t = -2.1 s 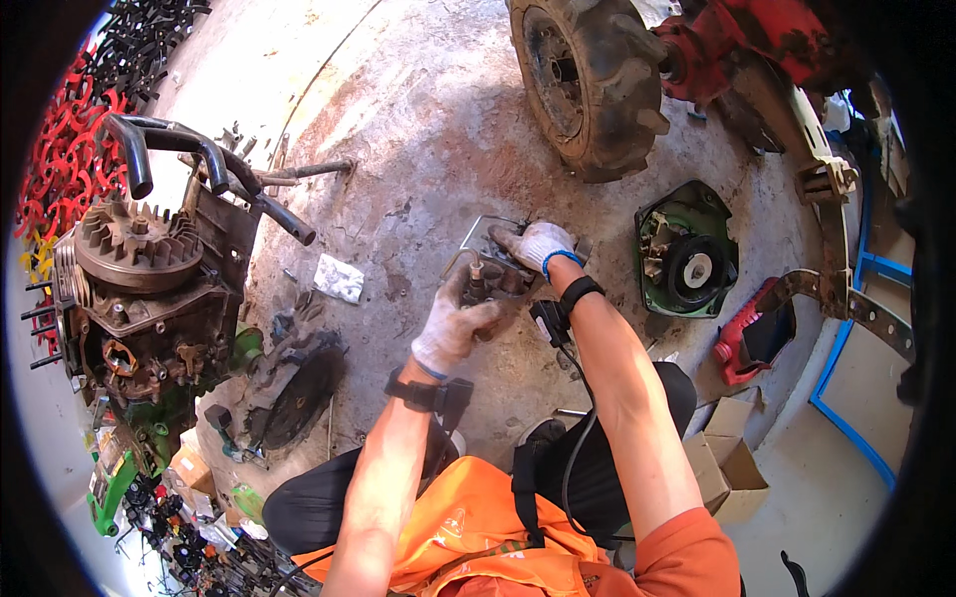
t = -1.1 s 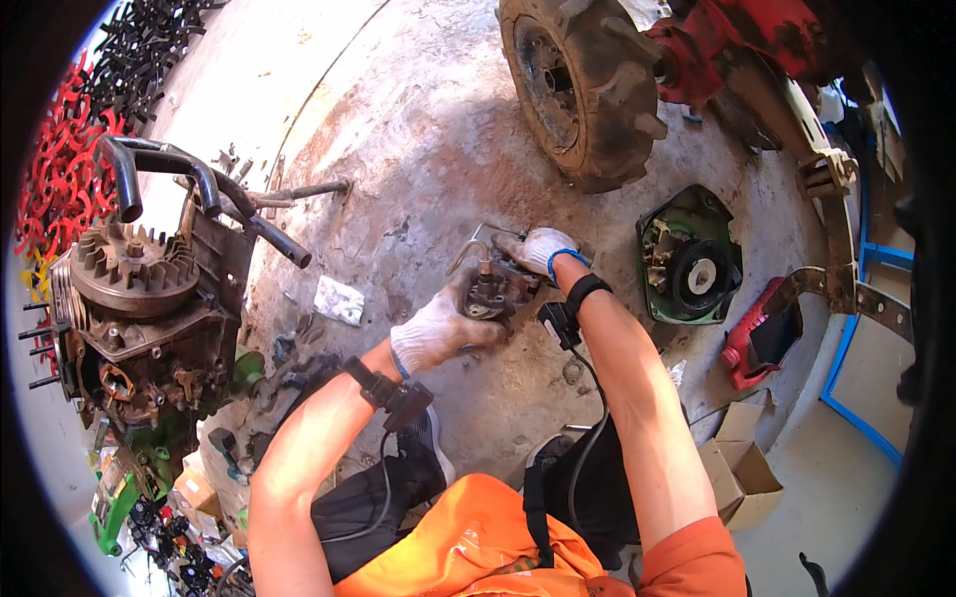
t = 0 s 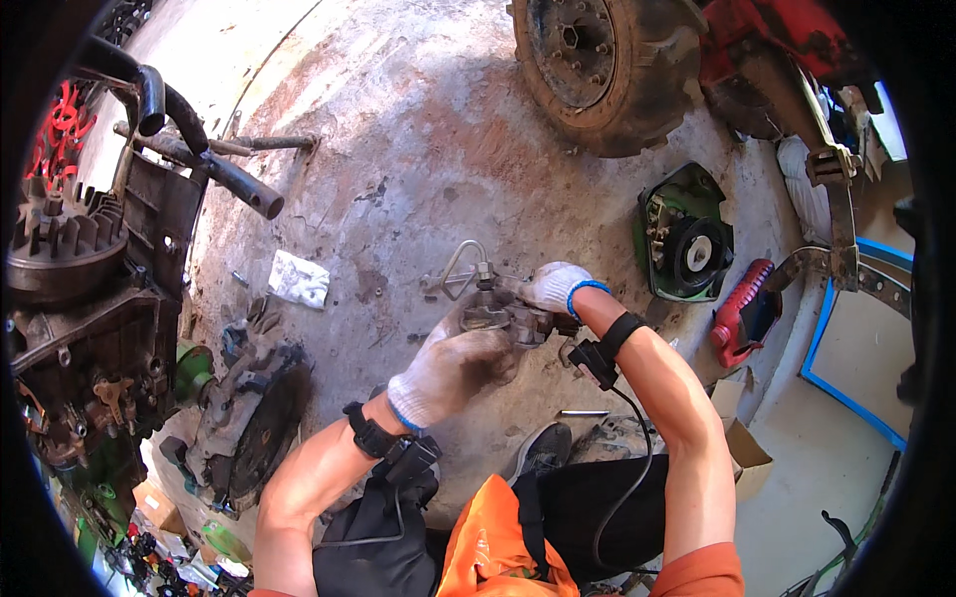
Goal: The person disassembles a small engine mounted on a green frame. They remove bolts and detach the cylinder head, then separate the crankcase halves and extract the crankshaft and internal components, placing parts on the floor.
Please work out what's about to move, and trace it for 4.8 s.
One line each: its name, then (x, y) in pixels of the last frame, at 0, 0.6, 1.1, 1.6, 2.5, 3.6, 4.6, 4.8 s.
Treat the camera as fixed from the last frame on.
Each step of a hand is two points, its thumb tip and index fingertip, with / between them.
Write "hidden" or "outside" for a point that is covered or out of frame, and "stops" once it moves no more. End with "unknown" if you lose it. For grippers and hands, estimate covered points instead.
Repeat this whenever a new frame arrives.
cylinder head with bent fuel pipe: (526, 318) (528, 331) (513, 345) (493, 336) (508, 323) (543, 316) (555, 339) (542, 343)
fuel injection pump with spring: (484, 310) (445, 324) (450, 329) (474, 283) (515, 250) (566, 257) (569, 285) (548, 295)
open-end wrench: hidden hidden hidden hidden (347, 469) (456, 294) (543, 325) (537, 329)
left hand: (502, 339)/(518, 301) (459, 357)/(477, 323) (463, 368)/(475, 318) (415, 395)/(403, 358) (360, 478)/(357, 473) (440, 308)/(437, 295) (522, 342)/(513, 330) (518, 334)/(504, 321)
right hand: (507, 286)/(538, 295) (555, 250)/(561, 243) (484, 317)/(444, 261) (510, 291)/(498, 269) (547, 262)/(547, 237) (587, 308)/(583, 254) (582, 332)/(573, 291) (571, 341)/(549, 306)

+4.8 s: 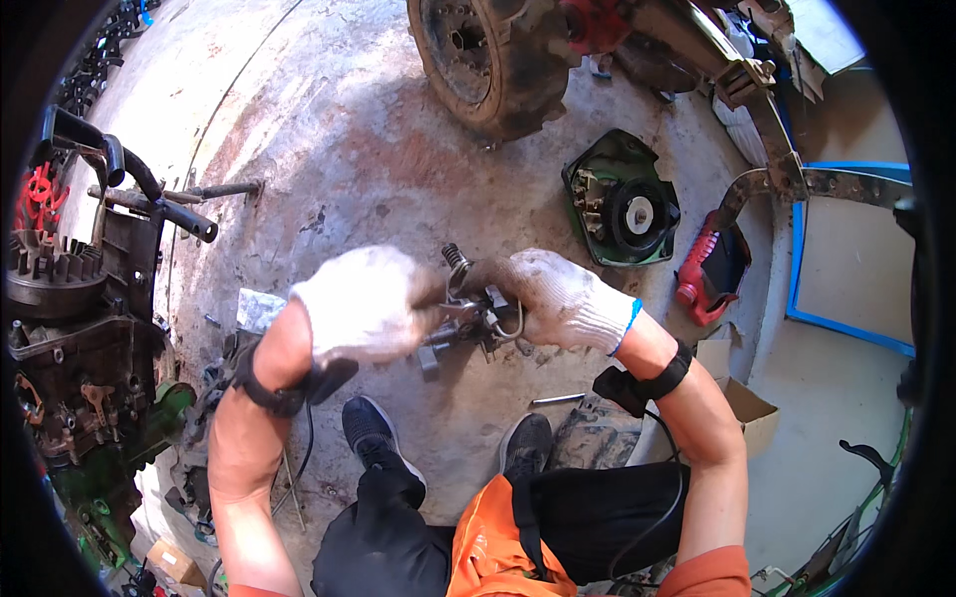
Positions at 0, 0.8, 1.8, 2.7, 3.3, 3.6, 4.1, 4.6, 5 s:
cylinder head with bent fuel pipe: (469, 324) (462, 322) (463, 319) (461, 318) (466, 316) (467, 312) (482, 312) (507, 317) (507, 317)
fuel injection pump with spring: (466, 276) (470, 267) (471, 262) (470, 260) (468, 262) (467, 260) (472, 251) (528, 209) (564, 225)
open-end wrench: (456, 307) (454, 305) (397, 287) (417, 259) (454, 318) (459, 310) (468, 299) (392, 294) (416, 308)
left hand: (435, 315)/(425, 307) (432, 318)/(432, 303) (391, 290)/(406, 273) (435, 262)/(428, 248) (430, 332)/(428, 320) (439, 333)/(440, 320) (469, 322)/(469, 306) (402, 304)/(400, 306) (438, 312)/(431, 306)
right hand: (498, 316)/(469, 287) (497, 335)/(466, 272) (486, 328)/(471, 257) (486, 333)/(471, 258) (495, 343)/(469, 264) (493, 337)/(467, 260) (485, 313)/(474, 249) (521, 234)/(522, 203) (558, 223)/(567, 223)

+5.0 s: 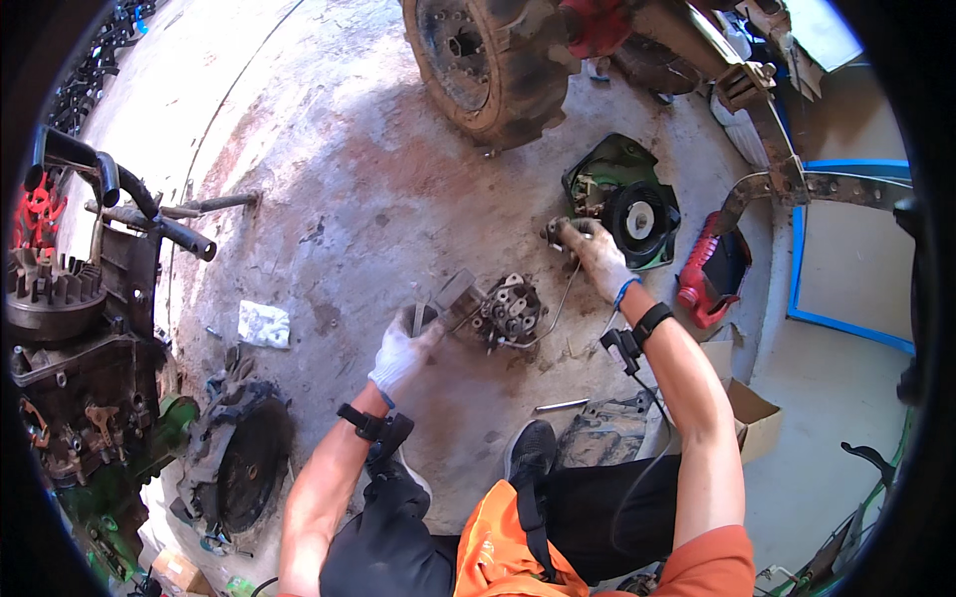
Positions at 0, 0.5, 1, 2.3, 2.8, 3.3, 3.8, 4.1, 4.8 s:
fuel injection pump with spring: (565, 231) (612, 308) (330, 248) (44, 223) hidden hidden (72, 227) (361, 180) hidden
open-end wrench: (418, 318) (438, 321) (353, 362) (242, 418) (242, 411) (229, 406) (223, 422) (233, 395) (294, 312)
left hand: (440, 322)/(432, 315) (445, 322)/(437, 319) (354, 382)/(354, 372) (249, 455)/(251, 437) (244, 440)/(246, 427) (232, 434)/(234, 418) (230, 439)/(229, 426) (239, 432)/(236, 418) (291, 342)/(287, 326)
right hand: (559, 229)/(568, 229) (610, 301)/(609, 291) (335, 289)/(320, 240) (37, 249)/(45, 226) unknown

